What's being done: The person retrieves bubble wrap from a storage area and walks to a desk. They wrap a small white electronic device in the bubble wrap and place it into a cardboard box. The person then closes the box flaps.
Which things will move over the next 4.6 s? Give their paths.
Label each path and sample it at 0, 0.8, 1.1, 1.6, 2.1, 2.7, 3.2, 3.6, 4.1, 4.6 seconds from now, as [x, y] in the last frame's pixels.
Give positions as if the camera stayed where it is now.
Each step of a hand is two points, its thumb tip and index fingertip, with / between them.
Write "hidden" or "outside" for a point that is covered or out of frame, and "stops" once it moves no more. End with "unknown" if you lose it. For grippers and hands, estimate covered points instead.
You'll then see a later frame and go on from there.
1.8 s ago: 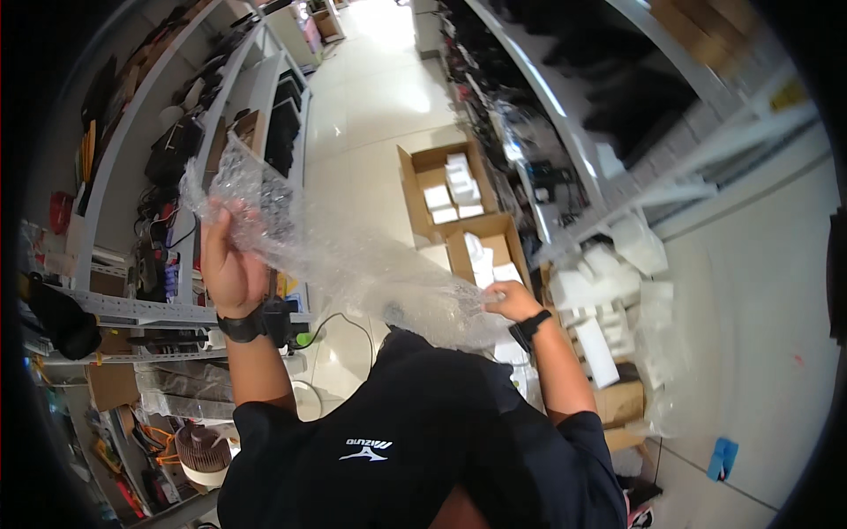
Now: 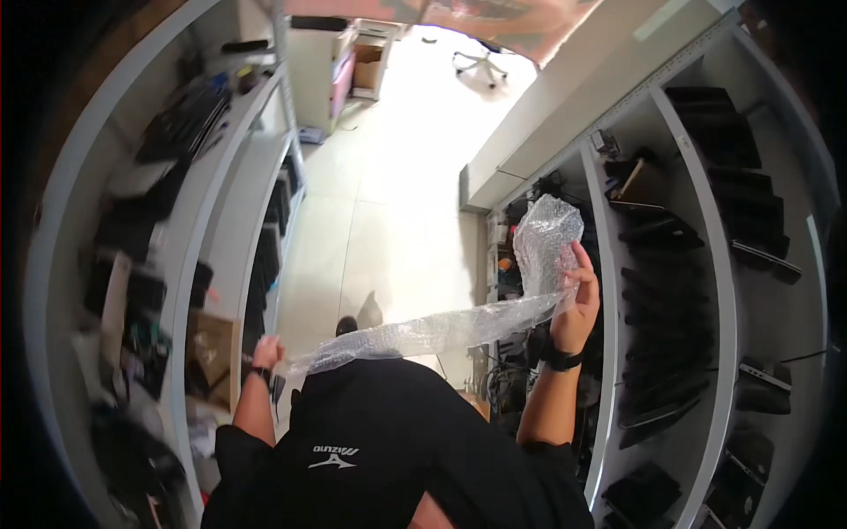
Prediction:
clear bubble wrap sheet: [457, 324] [516, 53] [497, 37] [449, 10] [452, 32] outside outside outside [439, 9] [424, 6]
red cartoon door curtain: [463, 16] [463, 16] outside outside outside outside stops
black mesh office chair: [482, 56] [482, 56] [482, 56] [482, 56] [482, 56] [482, 56] [482, 56] [518, 52] [516, 46] [503, 35]
left hand: [276, 334]/[280, 341] [496, 58]/[499, 62] [481, 17]/[481, 19] outside outside outside outside outside [434, 6]/[435, 9] [416, 6]/[415, 6]
right hand: [566, 277]/[566, 274] [543, 73]/[549, 77] [516, 52]/[512, 43] [505, 35]/[505, 31] [506, 23]/[503, 23] [489, 2]/[488, 1] outside [473, 22]/[472, 21] stops

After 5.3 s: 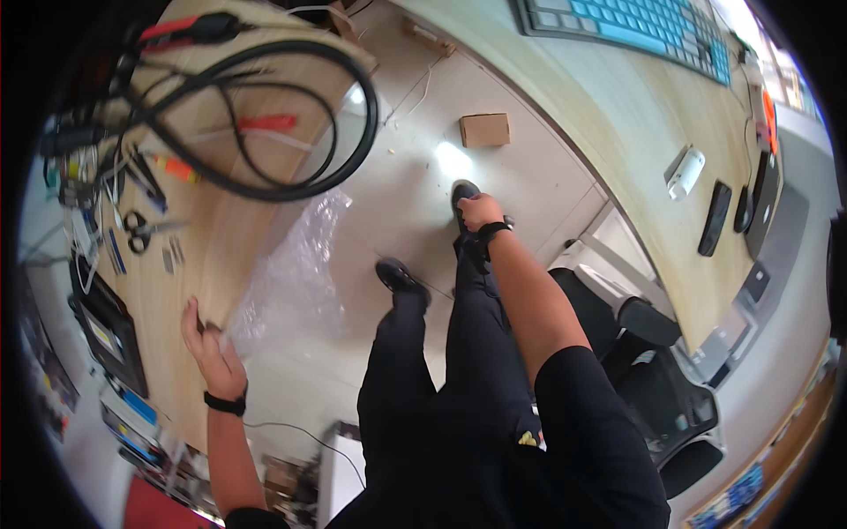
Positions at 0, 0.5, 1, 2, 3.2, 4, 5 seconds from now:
clear bubble wrap sheet: [294, 275] [293, 264] [300, 229] [297, 265] [599, 356] [654, 297] [659, 295]
small brown cardboard box: [484, 130] [484, 130] [468, 143] [428, 177] [698, 298] [695, 294] [718, 298]
left hand: [221, 336]/[217, 330] [213, 352]/[203, 340] [199, 370]/[172, 348] [220, 359]/[186, 332] [641, 324]/[639, 285] [668, 272]/[672, 248] [680, 263]/[673, 247]
right hand: [463, 202]/[468, 207] [487, 157]/[501, 158] [479, 153]/[492, 150] [431, 193]/[444, 179] [670, 306]/[672, 302] [717, 298]/[717, 295] [680, 313]/[677, 307]

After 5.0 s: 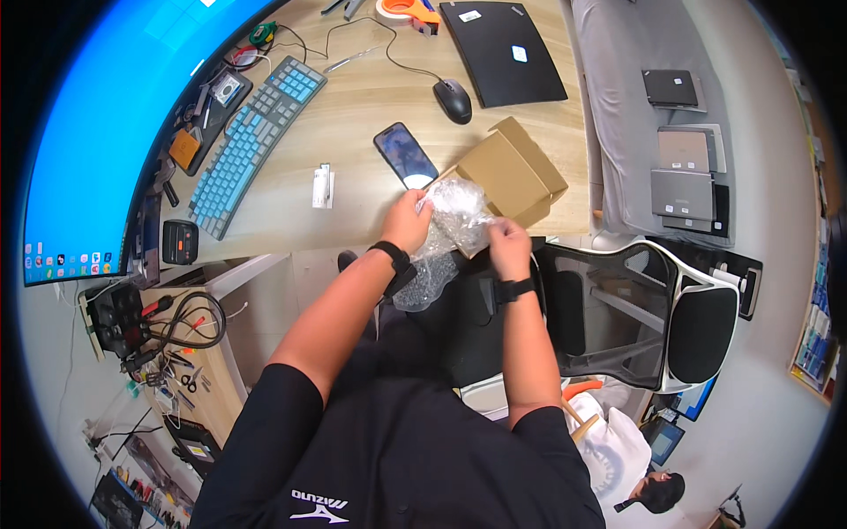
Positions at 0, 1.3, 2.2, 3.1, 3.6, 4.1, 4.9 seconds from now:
clear bubble wrap sheet: [443, 238] [354, 410] [322, 434] [313, 326] [291, 295] [244, 249] [174, 339]
left hand: [430, 205]/[423, 198] [326, 435]/[332, 426] [318, 437]/[321, 430] [279, 320]/[289, 317] [261, 292]/[273, 278] [171, 304]/[180, 277] [116, 440]/[104, 415]
right hand: [490, 227]/[489, 223] [359, 393]/[356, 386] [340, 382]/[341, 379] [468, 212]/[476, 204] [320, 287]/[321, 278] [380, 214]/[365, 195] [336, 272]/[336, 272]

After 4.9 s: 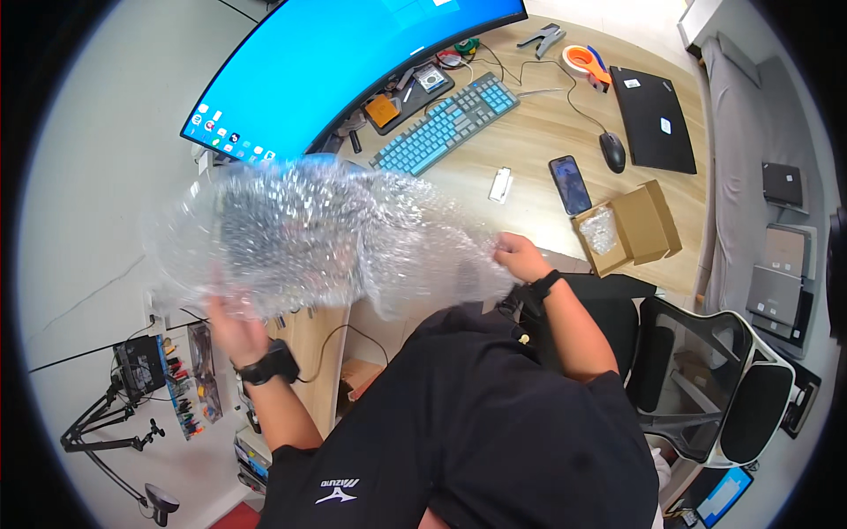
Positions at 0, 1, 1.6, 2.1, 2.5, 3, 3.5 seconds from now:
clear bubble wrap sheet: [337, 241] [468, 275] [455, 247] [472, 240] [493, 223] [515, 199] [506, 209]
small white plastic case: [500, 184] [500, 184] [500, 184] [500, 185] [496, 174] [519, 126] [519, 126]
small green circuit board: hidden hidden hidden hidden hidden [555, 153] [512, 179]
left hand: [215, 291]/[214, 268] [456, 271]/[464, 259] [423, 238]/[422, 246] [437, 242]/[434, 251] [475, 224]/[469, 232] [488, 192]/[487, 201] [492, 184]/[491, 187]
right hand: [493, 254]/[492, 254] [473, 265]/[479, 244] [497, 236]/[496, 228] [521, 194]/[518, 175] [517, 181]/[517, 171] [558, 159]/[563, 161] [523, 186]/[522, 179]

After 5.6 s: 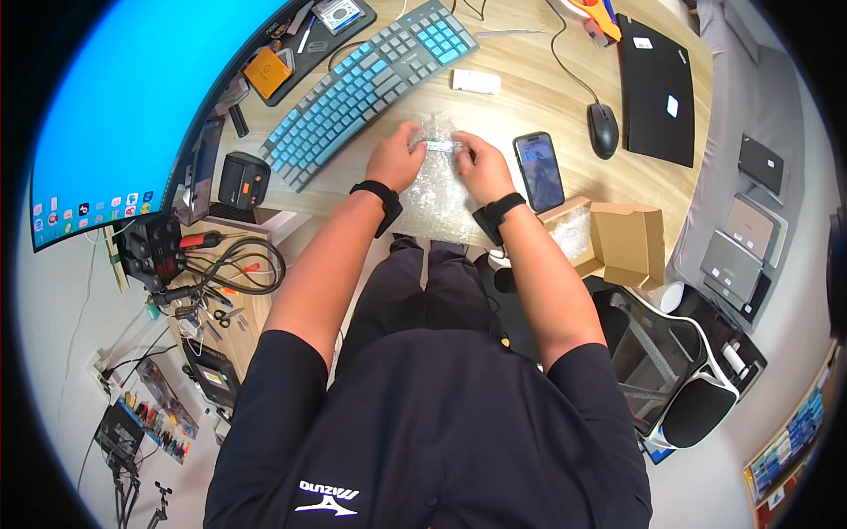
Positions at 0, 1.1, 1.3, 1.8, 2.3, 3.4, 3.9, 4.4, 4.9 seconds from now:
clear bubble wrap sheet: [438, 185] [441, 194] [446, 197] [438, 206] [437, 205] [392, 237] [395, 235] [394, 236] [394, 222]
small green circuit board: [438, 145] [446, 142] [444, 143] [436, 167] [446, 152] [425, 175] [424, 170] [432, 163] [447, 155]
left hand: [425, 144]/[415, 132] [420, 147]/[427, 143] [416, 176]/[428, 154] [411, 249]/[387, 230] [419, 247]/[408, 230] [359, 277]/[349, 272] [345, 286]/[333, 282] [343, 280]/[332, 279] [335, 261]/[321, 269]
right hand: [456, 155]/[455, 138] [460, 157]/[459, 151] [459, 155]/[459, 140] [456, 172]/[457, 167] [461, 164]/[464, 151] [435, 193]/[442, 177] [432, 192]/[442, 180] [442, 186]/[451, 173] [453, 176]/[466, 168]

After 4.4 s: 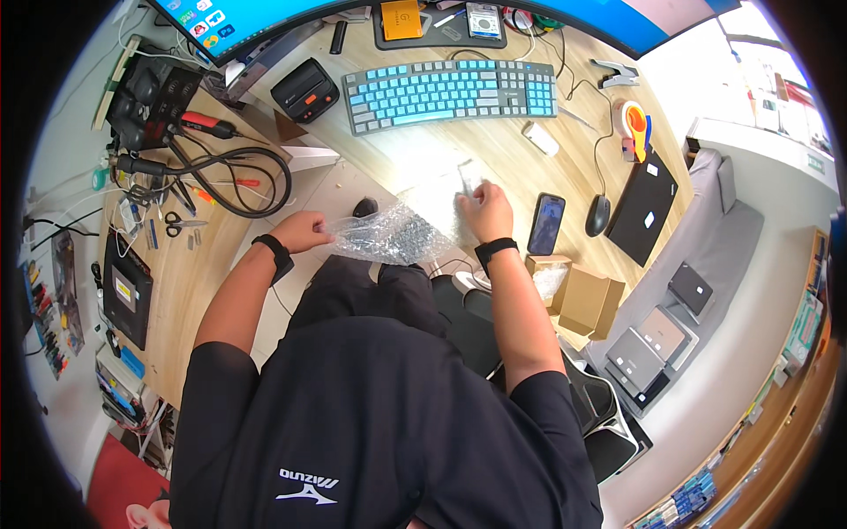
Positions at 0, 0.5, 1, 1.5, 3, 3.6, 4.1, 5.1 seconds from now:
clear bubble wrap sheet: [404, 222] [412, 210] [408, 209] [412, 211] [413, 207] [404, 200] [400, 208] [419, 192]
small green circuit board: [468, 179] [483, 179] [471, 180] [467, 181] [473, 179] [450, 178] [445, 182] hidden
left hand: [330, 241]/[315, 236] [332, 220]/[314, 220] [333, 205]/[322, 210] [335, 230]/[321, 223] [378, 184]/[371, 176] [343, 211]/[340, 208] [366, 207]/[375, 206] [416, 201]/[414, 194]
right hand: [467, 200]/[478, 194] [479, 197]/[492, 196] [470, 199]/[485, 197] [468, 206]/[482, 199] [469, 199]/[485, 194] [455, 200]/[469, 190] [445, 203]/[460, 192] [425, 212]/[439, 202]

